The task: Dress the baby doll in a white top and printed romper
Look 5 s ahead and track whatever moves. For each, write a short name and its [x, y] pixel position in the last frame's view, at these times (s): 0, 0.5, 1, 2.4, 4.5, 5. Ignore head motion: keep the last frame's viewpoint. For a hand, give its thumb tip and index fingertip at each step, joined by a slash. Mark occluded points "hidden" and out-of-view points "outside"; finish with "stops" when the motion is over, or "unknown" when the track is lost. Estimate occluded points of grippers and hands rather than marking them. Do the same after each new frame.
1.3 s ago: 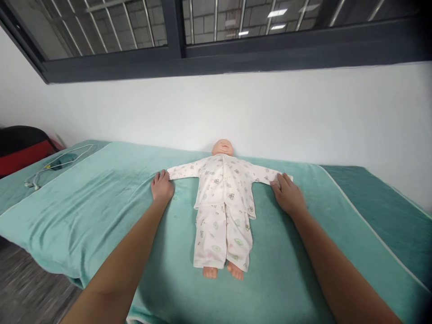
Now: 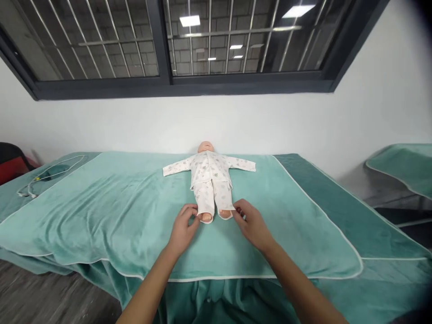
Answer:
white printed baby top: [210, 167] [210, 167] [210, 167] [210, 166] [202, 152] [202, 152]
white printed baby pants: [213, 198] [213, 199] [213, 201] [216, 215] stops
bunched white romper: hidden hidden hidden hidden [218, 171] [264, 186]
left hand: [200, 214]/[200, 218] [200, 217]/[202, 211] [205, 221]/[209, 219] [195, 183]/[193, 191] [217, 182]/[210, 169] [196, 175]/[199, 171]
right hand: [232, 209]/[233, 214] [227, 213]/[226, 207] [226, 217]/[220, 215] [230, 187]/[225, 177] [210, 184]/[223, 154] [265, 189]/[264, 179]

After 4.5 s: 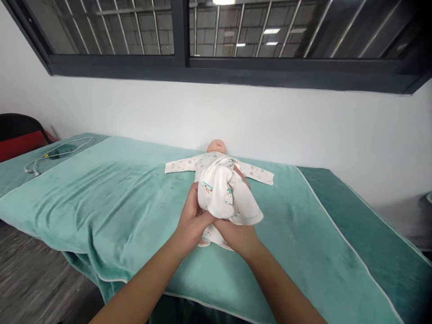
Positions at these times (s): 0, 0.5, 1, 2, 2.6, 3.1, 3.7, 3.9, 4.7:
white printed baby top: [206, 161] [206, 161] [216, 161] [221, 157] [218, 157] [217, 152] stops
bunched white romper: [224, 191] [281, 208] [280, 201] stops
left hand: [219, 206]/[214, 185] [197, 183]/[202, 178] [217, 154]/[221, 151] [216, 158]/[224, 157] [217, 162]/[220, 161] [216, 160]/[220, 159] stops
right hand: [211, 205]/[235, 168] [282, 213]/[282, 199] [225, 159]/[224, 154] [223, 160]/[224, 153] [228, 162]/[222, 162] [227, 161]/[221, 160] [227, 161]/[222, 159] [225, 161]/[221, 154] [226, 158]/[225, 159]

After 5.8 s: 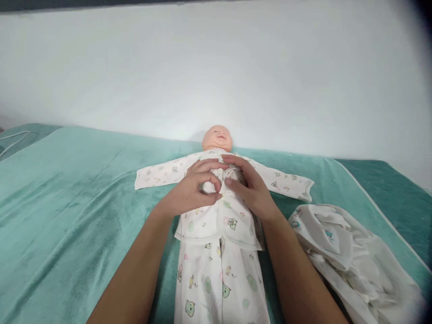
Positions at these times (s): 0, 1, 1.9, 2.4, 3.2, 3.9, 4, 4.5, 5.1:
baby doll: [219, 209] [219, 209] [219, 209] [219, 209] [219, 209] [210, 200] [209, 201] [238, 208] [230, 205]
white printed baby top: [219, 207] [219, 206] [198, 204] [176, 203] [178, 198] [181, 202] [180, 203] [192, 198] [192, 200]
left hand: [220, 193]/[218, 195] [224, 187]/[230, 179] [191, 167]/[192, 165] [179, 162]/[182, 154] [171, 163]/[181, 155] [174, 164]/[175, 159] [173, 164]/[174, 159] [165, 169]/[170, 164] [177, 175]/[181, 162]
right hand: [228, 178]/[226, 160] [226, 182]/[225, 174] [245, 176]/[230, 163] [250, 167]/[252, 155] [259, 157]/[254, 153] [182, 171]/[185, 170] [181, 170]/[183, 169] [197, 165]/[203, 159] [191, 168]/[191, 163]

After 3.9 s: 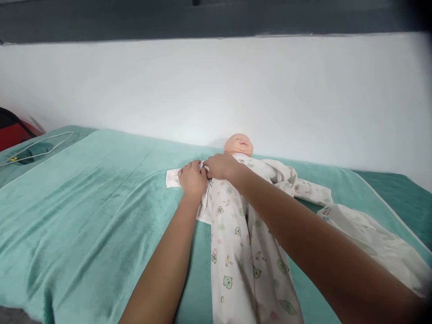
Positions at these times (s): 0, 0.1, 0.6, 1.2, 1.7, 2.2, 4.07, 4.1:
baby doll: [236, 200] [235, 200] [264, 208] [255, 205] [239, 192] [239, 192] [227, 188] [228, 187]
white printed baby top: [205, 202] [204, 202] [216, 200] [216, 201] [198, 197] [280, 209] [285, 208] [285, 208]
left hand: [200, 167]/[200, 162] [200, 166]/[200, 163] [193, 170]/[196, 166] [203, 177]/[206, 165] [184, 171]/[184, 165] [192, 177]/[193, 165] [258, 177]/[261, 172] [259, 178]/[262, 172]
right hand: [208, 173]/[210, 173] [207, 172]/[208, 172] [224, 168]/[228, 163] [219, 171]/[217, 166] [277, 184]/[272, 169] [282, 185]/[277, 172] [303, 177]/[297, 172] [303, 177]/[296, 172]

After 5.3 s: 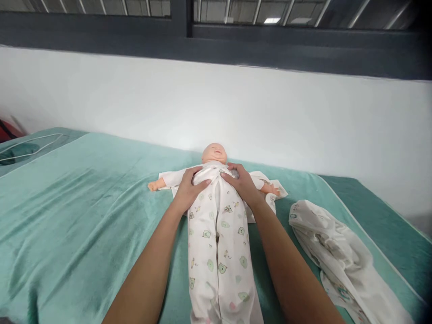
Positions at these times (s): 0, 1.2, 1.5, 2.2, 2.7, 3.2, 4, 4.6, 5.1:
white printed baby pants: [219, 245] [223, 261] [223, 265] [225, 259] [225, 270] [222, 268] [221, 294] outside outside
left hand: [209, 180]/[202, 167] [203, 187]/[198, 192] [202, 211]/[197, 193] [192, 204]/[191, 202] [201, 232]/[197, 210] [184, 230]/[183, 230] [198, 271]/[191, 265] outside/[210, 276] outside/[197, 303]
right hand: [223, 173]/[228, 169] [234, 191]/[238, 196] [239, 216]/[240, 200] [243, 211]/[246, 215] [238, 238]/[237, 224] [242, 234]/[248, 244] [238, 289]/[237, 275] outside/[239, 305] unknown

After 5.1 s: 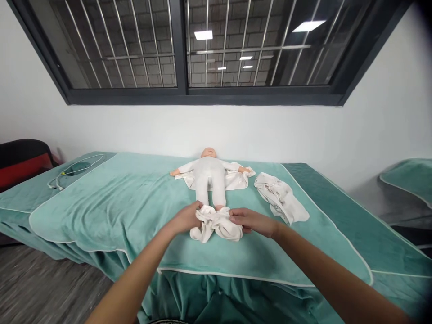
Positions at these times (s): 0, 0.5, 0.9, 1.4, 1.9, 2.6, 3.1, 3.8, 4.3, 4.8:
baby doll: [209, 172] [209, 172] [209, 172] [209, 172] [209, 172] [209, 172] [209, 172] [197, 159] [161, 157] [160, 156]
white printed baby pants: [216, 223] [207, 192] [204, 186] [209, 188] [207, 168] [198, 177] [179, 216] [186, 208] stops
left hand: [202, 223]/[206, 211] [189, 187]/[184, 179] [188, 172]/[190, 168] [188, 166]/[185, 161] [203, 93]/[200, 102] [206, 165]/[202, 161] [197, 183]/[189, 179] [192, 153]/[195, 159] [156, 155]/[157, 163] [167, 178]/[166, 180]
right hand: [229, 217]/[234, 226] [228, 201]/[236, 189] [214, 136]/[229, 139] [221, 131]/[246, 122] [207, 99]/[221, 112] [207, 165]/[208, 166] [216, 163]/[218, 160] [198, 145]/[201, 149] [167, 147]/[171, 145] [194, 160]/[200, 164]

